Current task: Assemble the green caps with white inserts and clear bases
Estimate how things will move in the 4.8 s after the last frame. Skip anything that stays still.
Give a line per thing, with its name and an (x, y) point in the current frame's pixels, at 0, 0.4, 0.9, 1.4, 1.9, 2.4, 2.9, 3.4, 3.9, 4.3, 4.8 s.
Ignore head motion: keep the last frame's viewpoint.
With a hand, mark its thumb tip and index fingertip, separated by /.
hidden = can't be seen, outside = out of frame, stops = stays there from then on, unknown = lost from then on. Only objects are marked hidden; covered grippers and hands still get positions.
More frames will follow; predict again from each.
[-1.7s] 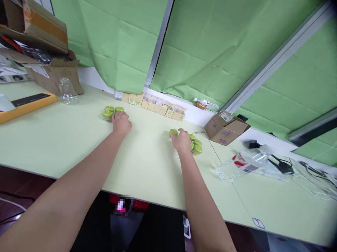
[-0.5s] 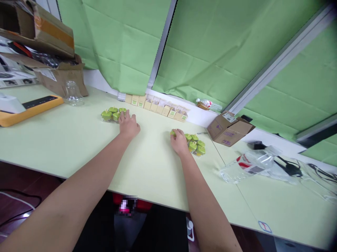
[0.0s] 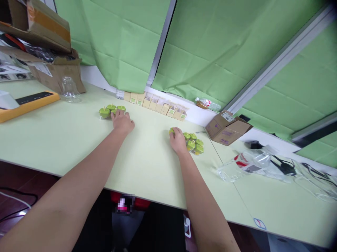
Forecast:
green cap: (172, 131) (163, 132) (168, 128) (163, 132) (164, 135) (159, 137) (159, 133) (158, 130) (159, 129) stops
white insert: hidden hidden (169, 131) (166, 136) (164, 141) (163, 140) (163, 136) (167, 134) hidden hidden hidden
clear plastic base: hidden (163, 137) (150, 130) (144, 126) stops
left hand: (132, 121)/(129, 116) (155, 133)/(157, 123) (154, 134)/(153, 126) (159, 138)/(168, 131) (163, 142)/(170, 135) (161, 142)/(170, 135) (163, 141)/(164, 132) (160, 137)/(161, 127) (162, 136)/(164, 127) (162, 136)/(167, 127) (161, 135)/(167, 127)
right hand: (172, 133)/(171, 128) (166, 132)/(163, 131) (169, 126)/(171, 124) (159, 133)/(160, 131) (161, 137)/(160, 137) (161, 138)/(160, 140) (163, 136)/(160, 138) (162, 134)/(165, 137) (163, 130)/(161, 132) (162, 130)/(162, 130) (163, 130)/(163, 128)

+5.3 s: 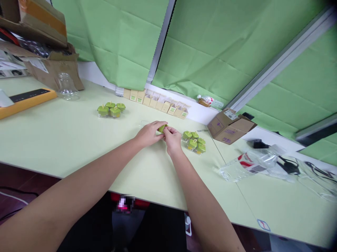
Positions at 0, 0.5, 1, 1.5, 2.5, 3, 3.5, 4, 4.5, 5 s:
left hand: (163, 134)/(168, 124) (163, 134)/(162, 126) (164, 139)/(164, 130) (164, 138)/(164, 130) (164, 138)/(164, 131) (164, 138)/(164, 130) (163, 137)/(163, 129) (159, 131)/(164, 123) (160, 133)/(167, 125) (159, 133)/(167, 126)
right hand: (163, 129)/(162, 129) (173, 127)/(173, 127) (169, 126)/(171, 126) (167, 125)/(169, 124) (167, 126)/(167, 125) (171, 124)/(171, 124) (169, 124)/(170, 123) (163, 126)/(164, 126) (163, 128)/(160, 128) (163, 130)/(159, 130)

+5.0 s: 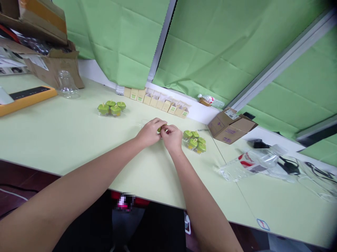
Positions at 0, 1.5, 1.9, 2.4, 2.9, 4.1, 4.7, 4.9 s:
green cap: (160, 130) (160, 129) (162, 127) (167, 126) (165, 126) (158, 121) stops
white insert: (162, 137) (162, 137) (162, 137) (162, 137) (162, 137) (165, 135) (168, 129) (169, 126)
left hand: (159, 132)/(168, 125) (160, 133)/(167, 125) (163, 133)/(167, 124) (165, 128)/(165, 126) (165, 125)/(163, 124) (158, 116)/(159, 121) stops
right hand: (163, 129)/(160, 129) (163, 128)/(164, 128) (163, 126)/(166, 126) (167, 126)/(166, 124) (165, 126)/(167, 123) (162, 136)/(162, 132) (164, 131)/(166, 127) (165, 126)/(168, 124)

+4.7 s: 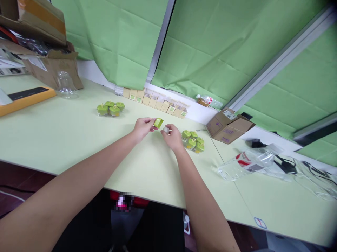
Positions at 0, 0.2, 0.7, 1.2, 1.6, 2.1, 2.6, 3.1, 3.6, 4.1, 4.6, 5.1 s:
white insert: (166, 130) (167, 126) (164, 124) (163, 123) stops
right hand: (163, 131)/(165, 127) (164, 126)/(167, 124) (165, 123)/(167, 122) (163, 124)/(166, 122) (163, 123)/(166, 122) (163, 123)/(167, 120) (158, 127)/(162, 120) (160, 128)/(161, 121) (160, 128)/(160, 121) (163, 122)/(165, 119) (165, 123)/(166, 123) (164, 123)/(164, 124)

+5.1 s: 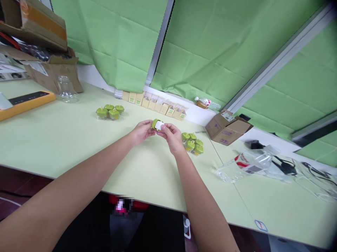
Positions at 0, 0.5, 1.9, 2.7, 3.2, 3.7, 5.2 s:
green cap: (155, 125) (156, 125) (156, 125) (157, 126) (157, 127) (157, 129) (159, 135)
left hand: (158, 123)/(157, 124) (158, 123)/(157, 124) (158, 124)/(157, 126) (158, 124)/(157, 127) (158, 125)/(158, 128) (158, 126)/(154, 130) (159, 129)/(158, 132)
right hand: (162, 125)/(163, 126) (164, 125)/(163, 128) (163, 127)/(162, 129) (162, 130)/(160, 129) (163, 131)/(160, 129) (164, 133)/(161, 130) (157, 131)/(159, 130)

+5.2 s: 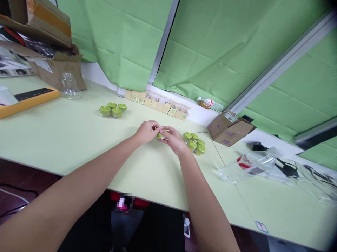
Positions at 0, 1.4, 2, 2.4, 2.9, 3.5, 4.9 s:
green cap: (161, 134) (157, 134) (144, 127) (135, 122) (123, 115) stops
clear plastic base: hidden (157, 138) (144, 131) (134, 126) (123, 120) stops
green cap with white insert: (192, 143) (192, 143) (183, 142) (177, 141) (170, 139) (165, 129) (161, 134)
clear plastic base: (191, 148) (191, 148) (189, 147) (188, 147) (169, 143) (159, 131) (142, 127)
left hand: (161, 128)/(160, 131) (162, 142)/(161, 134) (144, 122)/(148, 122) (130, 117)/(135, 114) (160, 136)/(164, 123) (160, 136)/(159, 124) (161, 137)/(170, 131)
right hand: (160, 130)/(162, 129) (160, 131)/(158, 133) (187, 130)/(189, 127) (193, 141)/(194, 137) (174, 136)/(171, 129) (169, 126)/(169, 128) (160, 133)/(159, 133)

